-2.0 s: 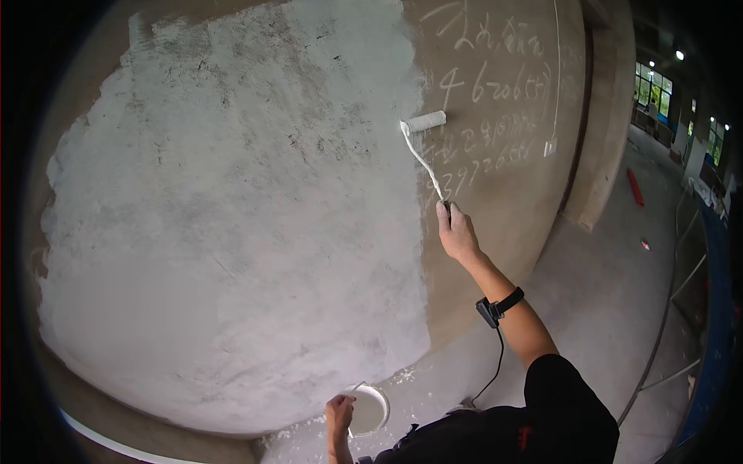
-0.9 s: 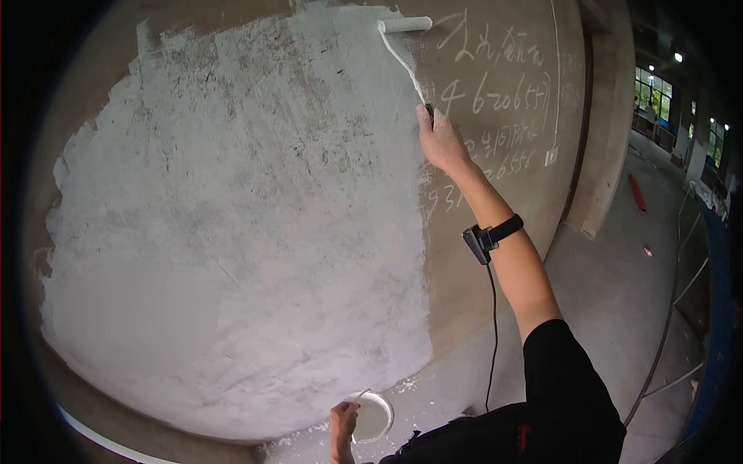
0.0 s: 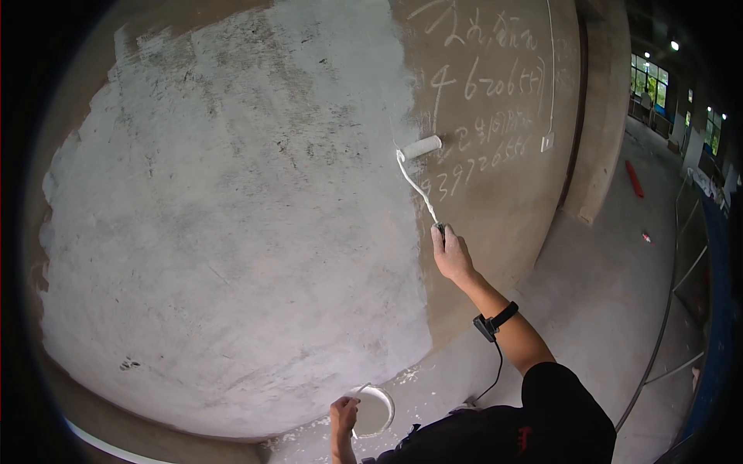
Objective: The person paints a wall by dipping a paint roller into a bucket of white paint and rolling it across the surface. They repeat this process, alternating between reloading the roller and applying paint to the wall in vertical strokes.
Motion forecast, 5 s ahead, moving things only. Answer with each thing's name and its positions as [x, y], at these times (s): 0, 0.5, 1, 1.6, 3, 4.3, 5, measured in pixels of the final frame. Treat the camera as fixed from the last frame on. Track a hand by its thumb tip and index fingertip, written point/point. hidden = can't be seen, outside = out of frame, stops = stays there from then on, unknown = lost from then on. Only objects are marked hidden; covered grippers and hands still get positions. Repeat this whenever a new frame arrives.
small paint roller: [418, 189] [429, 266] [435, 308] [431, 242] [414, 246] [402, 248] [423, 313]
white paint bucket: [369, 411] [372, 408] [374, 409] [370, 410] [383, 395] [397, 387] [391, 388]
left hand: [355, 401]/[358, 404] [358, 399]/[361, 401] [358, 399]/[362, 402] [358, 401]/[360, 405] [369, 390]/[373, 392] [383, 383]/[386, 386] [380, 384]/[383, 388]
right hand: [434, 229]/[440, 236] [442, 296]/[450, 301] [447, 325]/[457, 332] [441, 271]/[444, 278] [431, 274]/[435, 280] [419, 275]/[425, 295] [437, 326]/[443, 343]

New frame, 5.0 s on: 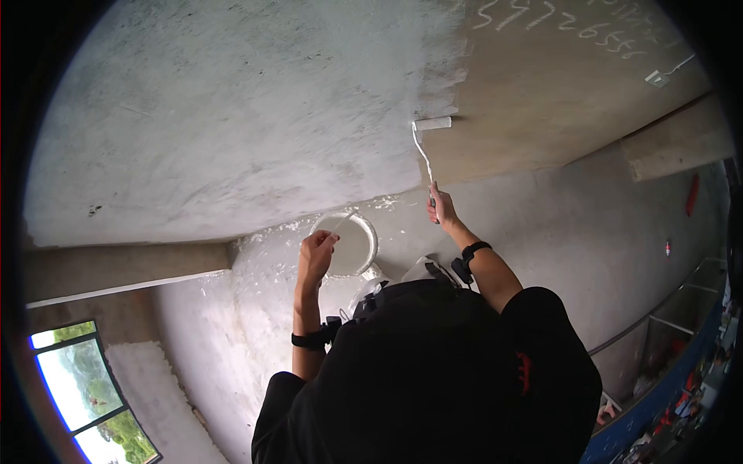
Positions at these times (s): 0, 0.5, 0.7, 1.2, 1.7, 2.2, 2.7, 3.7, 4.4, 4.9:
small paint roller: [425, 157] [444, 63] [457, 51] [441, 146] [440, 125] [435, 59] [434, 155] [431, 79] [436, 166] [425, 214]
right hand: [434, 181]/[431, 203] [451, 105]/[442, 135] [463, 87]/[456, 117] [450, 171]/[449, 196] [449, 154]/[446, 178] [441, 96]/[440, 125] [440, 178]/[441, 203] [441, 115]/[437, 144] [442, 179]/[443, 202] [459, 230]/[470, 248]

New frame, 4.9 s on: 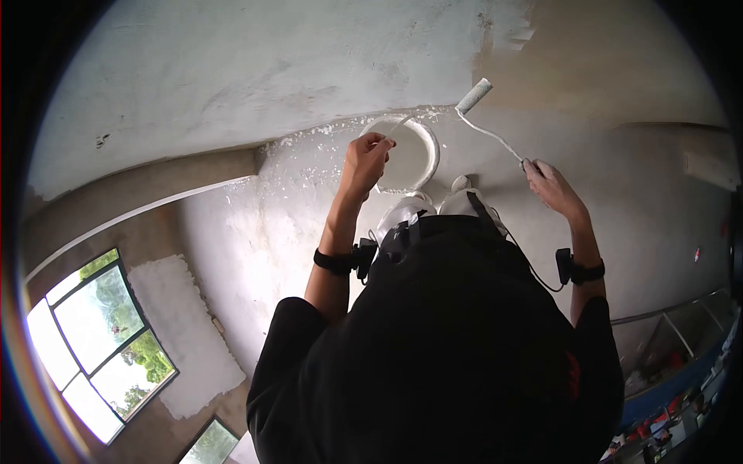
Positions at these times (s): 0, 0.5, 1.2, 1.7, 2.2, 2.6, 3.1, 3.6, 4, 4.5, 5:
small paint roller: [490, 133] [429, 179] [420, 168] [421, 168] [416, 170] [420, 172] [424, 181] [439, 177] [479, 120] [602, 14] [572, 47]
white paint bucket: [402, 153] [409, 152] [399, 156] [398, 157] [402, 159] [405, 160] [408, 161] [405, 159] [404, 155] [391, 162] [366, 166]
left hand: [390, 142]/[393, 147] [390, 139]/[395, 145] [389, 141]/[391, 147] [391, 145]/[391, 152] [390, 144]/[391, 150] [392, 144]/[393, 150] [392, 142]/[396, 147] [385, 136]/[390, 141] [387, 138]/[391, 144] [385, 147]/[387, 153] [361, 155]/[364, 158]
right hand: [527, 160]/[534, 183] [476, 193]/[490, 188] [448, 177]/[450, 170] [446, 182]/[444, 176] [451, 185]/[452, 184] [463, 191]/[466, 191] [457, 195]/[477, 198] [494, 198]/[499, 201] [518, 171]/[520, 168] [607, 83]/[603, 81] [573, 104]/[573, 106]

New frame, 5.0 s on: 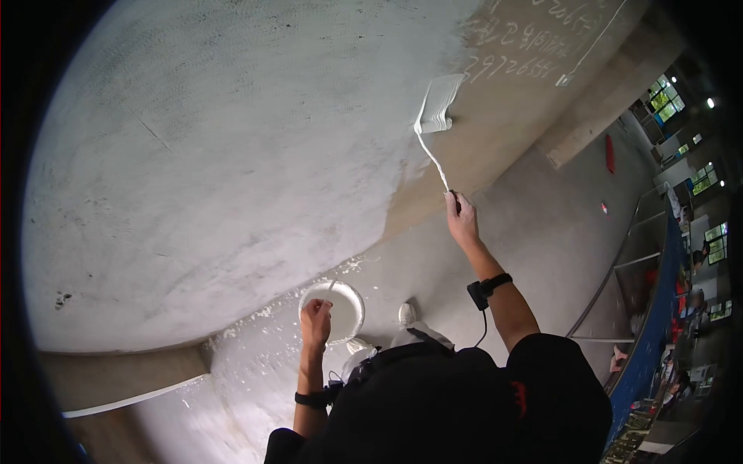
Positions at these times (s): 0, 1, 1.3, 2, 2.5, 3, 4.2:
small paint roller: [433, 159] [462, 93] [482, 48] outside [487, 7] [500, 4] hidden
white paint bucket: [333, 312] [313, 316] [325, 307] [333, 302] [331, 311] [330, 312] [334, 306]
left hand: [327, 304]/[328, 308] [298, 306]/[302, 309] [309, 296]/[311, 299] [319, 291]/[319, 294] [316, 298]/[316, 300] [315, 301]/[315, 304] [320, 294]/[319, 297]
right hand: [449, 194]/[449, 196] [478, 139]/[473, 144] [498, 97]/[484, 107] outside/[506, 11] [498, 50]/[484, 76] [511, 46]/[497, 72] outside

